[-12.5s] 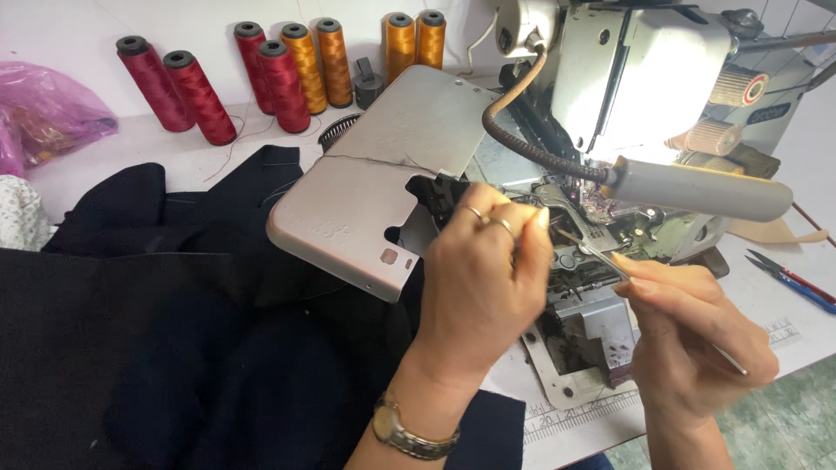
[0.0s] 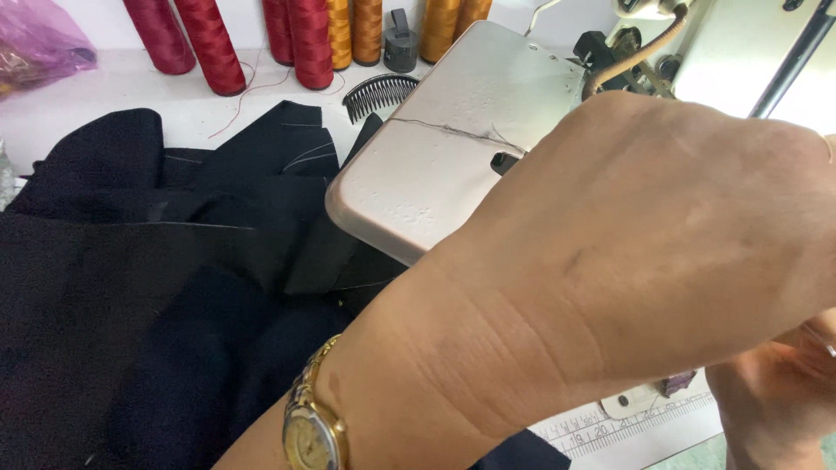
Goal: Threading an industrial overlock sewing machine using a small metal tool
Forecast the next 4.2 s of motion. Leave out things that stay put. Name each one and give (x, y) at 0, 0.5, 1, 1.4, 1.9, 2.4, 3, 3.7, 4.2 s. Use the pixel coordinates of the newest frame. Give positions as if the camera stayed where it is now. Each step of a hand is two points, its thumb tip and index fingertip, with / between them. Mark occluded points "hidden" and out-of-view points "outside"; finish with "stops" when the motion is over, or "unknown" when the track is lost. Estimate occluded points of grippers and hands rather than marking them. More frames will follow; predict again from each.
metal tweezers: hidden hidden (777, 316) (773, 303) (782, 303) (815, 307) outside (769, 460) (811, 452)

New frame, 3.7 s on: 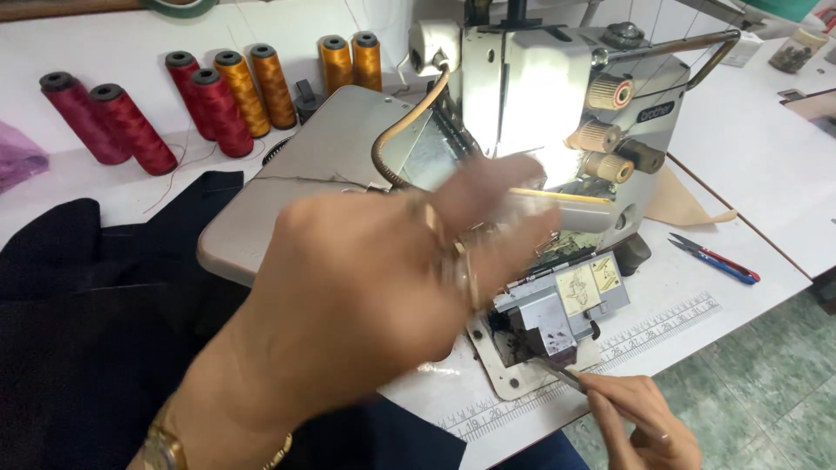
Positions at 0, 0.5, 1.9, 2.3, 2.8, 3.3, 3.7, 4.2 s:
metal tweezers: (601, 398) (639, 387) (583, 338) (411, 261) (441, 231) (449, 236) stops
left hand: (476, 256)/(531, 199) (570, 360)/(551, 380) (606, 348)/(609, 370) (420, 276)/(420, 286) (435, 237)/(427, 261) (421, 259)/(438, 266) (427, 250)/(440, 264) (444, 234)/(444, 258)
right hand: (594, 389)/(584, 379) (634, 379)/(626, 366) (585, 395)/(587, 386) (513, 415)/(504, 405) (495, 398)/(484, 387) stops

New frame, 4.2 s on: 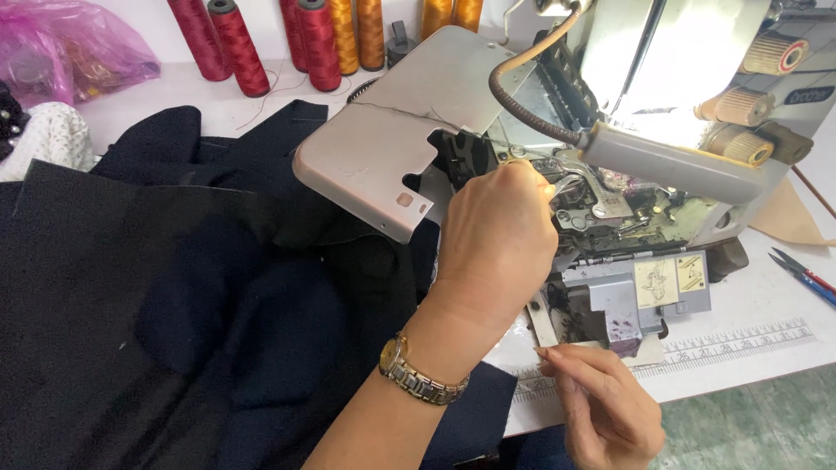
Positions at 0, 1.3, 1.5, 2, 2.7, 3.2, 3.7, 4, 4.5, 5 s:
metal tweezers: (550, 192) (544, 198) (550, 195) (548, 194) (533, 196) (541, 197) (557, 193) (546, 199) (538, 199) (535, 155)
left hand: (538, 190)/(532, 216) (530, 203)/(530, 217) (542, 202)/(536, 217) (536, 195)/(536, 218) (521, 197)/(519, 219) (531, 201)/(528, 218) (537, 200)/(542, 218) (531, 197)/(530, 220) (530, 201)/(525, 220) (522, 171)/(514, 174)

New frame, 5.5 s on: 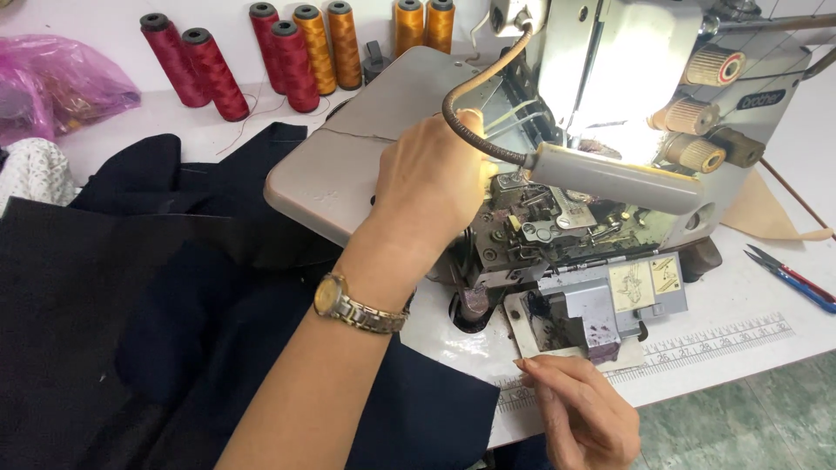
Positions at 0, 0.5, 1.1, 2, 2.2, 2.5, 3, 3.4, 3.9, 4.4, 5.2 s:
metal tweezers: (494, 128) (496, 124) hidden hidden hidden (508, 204) (498, 202) (490, 208) (504, 202) hidden hidden
left hand: (467, 160)/(462, 155) (465, 155)/(463, 156) (445, 148)/(441, 123) (490, 224)/(490, 233) (491, 224)/(492, 237) (477, 221)/(479, 243) (475, 218)/(482, 221) (481, 212)/(487, 207) (493, 208)/(497, 200) (536, 201)/(507, 199) (525, 189)/(520, 205)
right hand: (536, 377)/(524, 366) (535, 375)/(523, 366) (532, 376)/(522, 367) (533, 376)/(522, 366) (535, 375)/(523, 365) (535, 376)/(524, 364) (536, 375)/(524, 365) (593, 329)/(581, 313) (557, 189)/(622, 230) (560, 190)/(556, 198) (745, 163)/(793, 122)

